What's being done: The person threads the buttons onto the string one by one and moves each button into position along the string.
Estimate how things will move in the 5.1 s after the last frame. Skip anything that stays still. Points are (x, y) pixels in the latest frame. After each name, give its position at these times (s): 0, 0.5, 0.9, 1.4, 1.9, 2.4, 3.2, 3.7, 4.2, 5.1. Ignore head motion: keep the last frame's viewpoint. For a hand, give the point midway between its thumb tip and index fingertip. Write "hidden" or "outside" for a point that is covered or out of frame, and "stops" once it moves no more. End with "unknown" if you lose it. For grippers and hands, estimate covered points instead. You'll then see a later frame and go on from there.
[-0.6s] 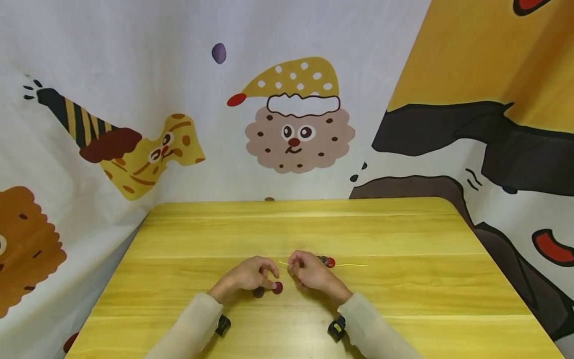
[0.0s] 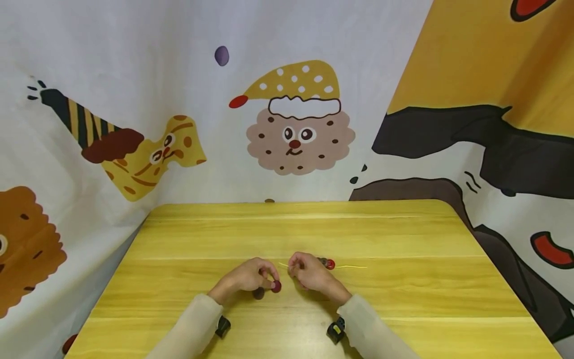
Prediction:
dark red button: (276, 286) (274, 285) (276, 282) (278, 280) (276, 276) (273, 269) (269, 260) (268, 257) (269, 254) (274, 251)
left hand: (278, 285) (276, 285) (276, 282) (276, 281) (274, 277) (272, 269) (267, 263) (266, 260) (267, 255) (274, 252)
right hand: (291, 272) (292, 272) (291, 272) (291, 274) (292, 271) (294, 268) (297, 265) (298, 262) stops

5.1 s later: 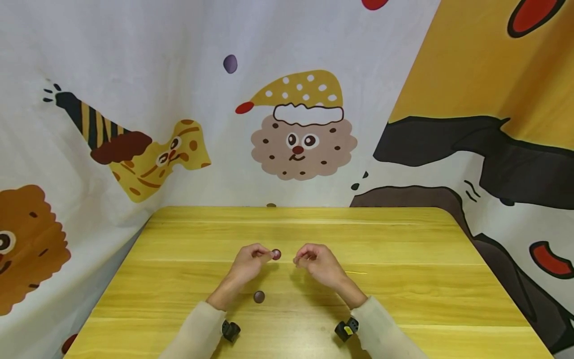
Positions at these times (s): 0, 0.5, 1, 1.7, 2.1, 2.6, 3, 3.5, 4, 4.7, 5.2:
dark red button: (275, 254) (279, 254) (281, 255) (283, 256) (282, 256) (284, 256) (286, 257) stops
left hand: (275, 256) (279, 256) (280, 256) (281, 258) stops

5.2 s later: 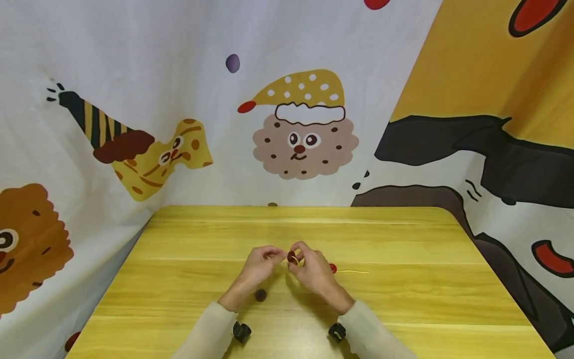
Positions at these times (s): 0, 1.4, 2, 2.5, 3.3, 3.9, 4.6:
dark red button: (291, 257) (291, 260) (290, 260) (289, 262) (293, 262) (298, 262) (302, 264)
left hand: (287, 256) (288, 260) (284, 259) (280, 259) (278, 260) stops
right hand: (291, 259) (290, 264) (290, 262) (289, 264) (293, 263) (297, 264) (302, 266)

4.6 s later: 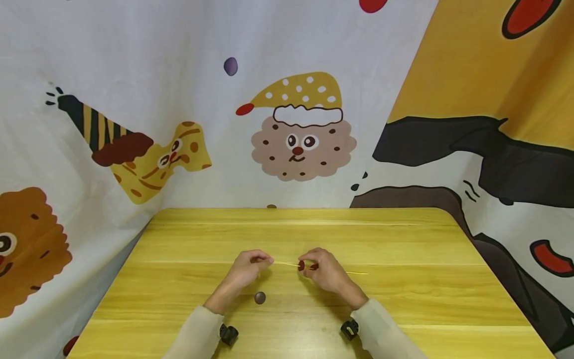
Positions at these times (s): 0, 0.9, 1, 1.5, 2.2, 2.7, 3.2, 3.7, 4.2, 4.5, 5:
right hand: (301, 268) (308, 272) (308, 273) (310, 274) (310, 273) (309, 273) (308, 273) (296, 267) (283, 268) (281, 272) (281, 274)

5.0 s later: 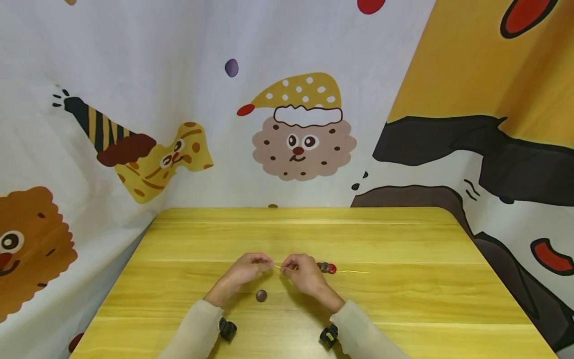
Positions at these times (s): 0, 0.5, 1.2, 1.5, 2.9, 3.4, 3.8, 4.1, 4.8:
left hand: (274, 266) (268, 274) (264, 289) (264, 291) (265, 295) (264, 295) (264, 295) (264, 294) (265, 290)

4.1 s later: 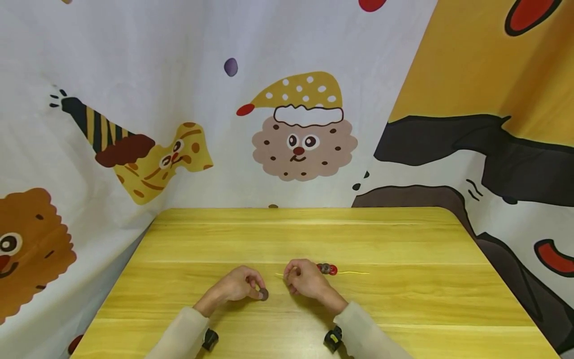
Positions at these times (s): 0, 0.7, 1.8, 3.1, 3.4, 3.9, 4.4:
gray-brown button: (263, 293) (265, 291) (268, 264) (279, 262) stops
left hand: (265, 296) (265, 291) (267, 265) (278, 263) stops
right hand: (288, 280) (287, 280) (293, 268) (291, 270) stops

